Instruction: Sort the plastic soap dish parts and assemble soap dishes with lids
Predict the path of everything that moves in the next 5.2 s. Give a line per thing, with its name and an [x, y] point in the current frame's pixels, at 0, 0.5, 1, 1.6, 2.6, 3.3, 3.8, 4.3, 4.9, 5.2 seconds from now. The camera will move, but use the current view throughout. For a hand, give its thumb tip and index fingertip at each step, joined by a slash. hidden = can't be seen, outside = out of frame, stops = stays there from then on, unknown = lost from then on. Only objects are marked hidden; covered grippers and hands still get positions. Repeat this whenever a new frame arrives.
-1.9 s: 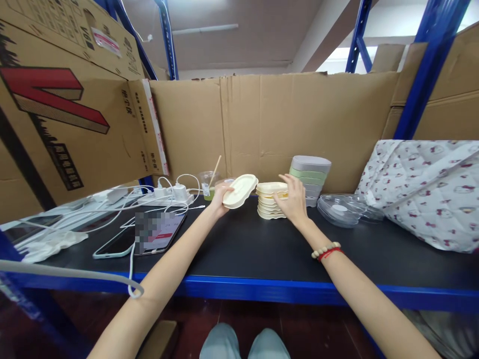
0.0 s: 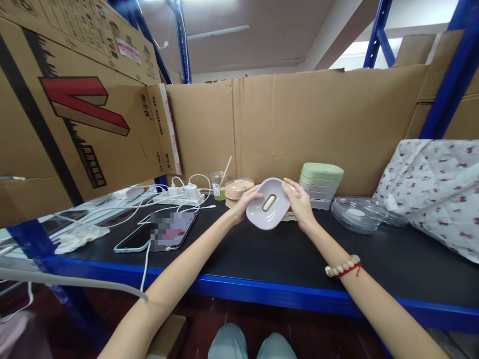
cream soap dish base: [269, 203] [268, 205] [255, 194] [253, 190] hidden hidden hidden hidden hidden hidden
lavender slotted soap dish body: [268, 203] [268, 206] [256, 194] [253, 191] [276, 207] [274, 205] [271, 206] [270, 209] [276, 212] [275, 214]
clear plastic lid with sticker: [356, 212] [356, 212] [356, 212] [353, 213] [279, 197] [274, 201] [271, 203] [270, 207] [276, 209] [276, 210]
left hand: [262, 196]/[266, 189] [270, 195]/[270, 190] [250, 188]/[250, 185] [246, 186]/[244, 185] [263, 190]/[270, 196] [270, 192]/[269, 191] [274, 196]/[268, 191] [276, 196]/[265, 194] [286, 211]/[276, 187] [285, 207]/[275, 189]
right hand: [280, 184]/[280, 181] [279, 186]/[275, 187] [311, 199]/[314, 190] [330, 210]/[320, 201] [294, 178]/[288, 175] [277, 189]/[284, 181] [272, 198]/[276, 183] [275, 194]/[275, 187] [288, 192]/[279, 192] [288, 188]/[283, 199]

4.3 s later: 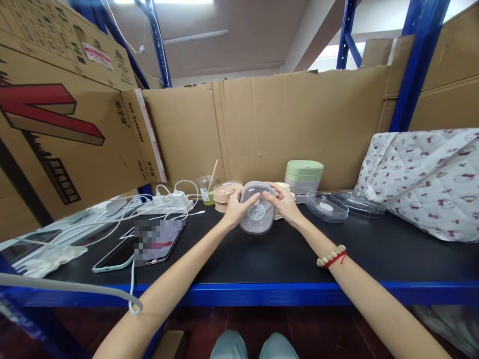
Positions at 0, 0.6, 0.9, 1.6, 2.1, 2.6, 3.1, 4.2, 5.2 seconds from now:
lavender slotted soap dish body: [257, 209] [260, 212] [259, 214] [260, 209] [249, 205] [236, 227] [238, 221] [236, 216] [236, 216]
clear plastic lid with sticker: [257, 207] [262, 209] [261, 210] [260, 204] [249, 194] [236, 216] [239, 211] [240, 206] [240, 206]
cream soap dish base: [275, 188] [275, 188] [275, 188] [275, 188] [275, 188] [275, 188] [275, 188] [272, 188] [253, 189]
left hand: [261, 195]/[252, 194] [272, 210]/[261, 187] [271, 205]/[260, 188] [252, 187]/[251, 185] [233, 183]/[240, 188] [237, 205]/[234, 207] [251, 205]/[245, 207] [243, 192]/[245, 193] [237, 179]/[247, 187]
right hand: [260, 194]/[261, 187] [272, 191]/[265, 192] [272, 187]/[269, 198] [263, 188]/[260, 192] [259, 194]/[253, 203] [246, 215]/[244, 236] [246, 233]/[240, 234] [274, 197]/[272, 192] [264, 199]/[259, 200]

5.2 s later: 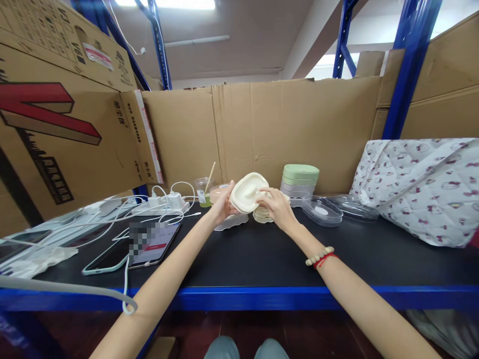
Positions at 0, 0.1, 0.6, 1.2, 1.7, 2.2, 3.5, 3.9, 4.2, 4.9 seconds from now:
cream soap dish base: [249, 192] [246, 197] [252, 218] [243, 192] [250, 204] [248, 206] [248, 206] [246, 206] [244, 208] hidden
green slotted soap dish body: [301, 171] [301, 171] [301, 171] [300, 172] [303, 175] [253, 181] [248, 208] [246, 208] [245, 209] [255, 210]
clear plastic lid with sticker: [322, 211] [322, 211] [322, 211] [322, 211] [322, 211] [322, 211] [322, 211] [327, 213] [325, 210] [260, 200]
left hand: [234, 182]/[244, 191] [237, 186]/[246, 192] [254, 197]/[256, 202] [232, 194]/[237, 187] [247, 205]/[255, 200] [233, 184]/[251, 193] [243, 192]/[245, 193] [238, 194]/[242, 192] [239, 194]/[243, 194] [243, 191]/[248, 192]
right hand: [260, 202]/[255, 203] [260, 201]/[254, 203] [251, 210]/[246, 209] [290, 187]/[295, 173] [295, 186]/[293, 179] [269, 190]/[262, 184] [276, 193]/[275, 193] [308, 209]/[304, 200] [304, 205]/[303, 199] [269, 185]/[265, 186]

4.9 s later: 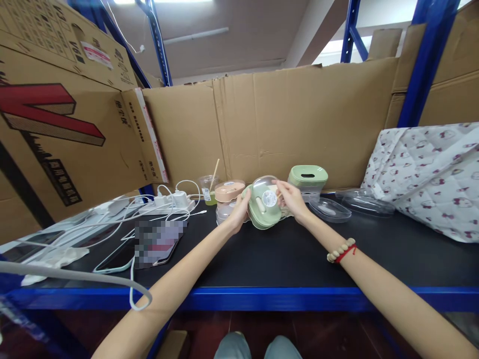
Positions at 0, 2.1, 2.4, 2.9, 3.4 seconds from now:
green slotted soap dish body: [262, 207] [239, 191] [233, 202] [234, 204] [237, 203]
clear plastic lid with sticker: [268, 196] [238, 183] [234, 194] [234, 196] [237, 196]
left hand: [249, 188]/[254, 189] [225, 178]/[229, 182] [225, 187]/[225, 191] [220, 190]/[215, 191] [226, 188]/[226, 189]
right hand: [277, 181]/[271, 182] [271, 187]/[273, 180] [285, 193]/[280, 190] [277, 197]/[277, 191] [275, 213]/[271, 189]

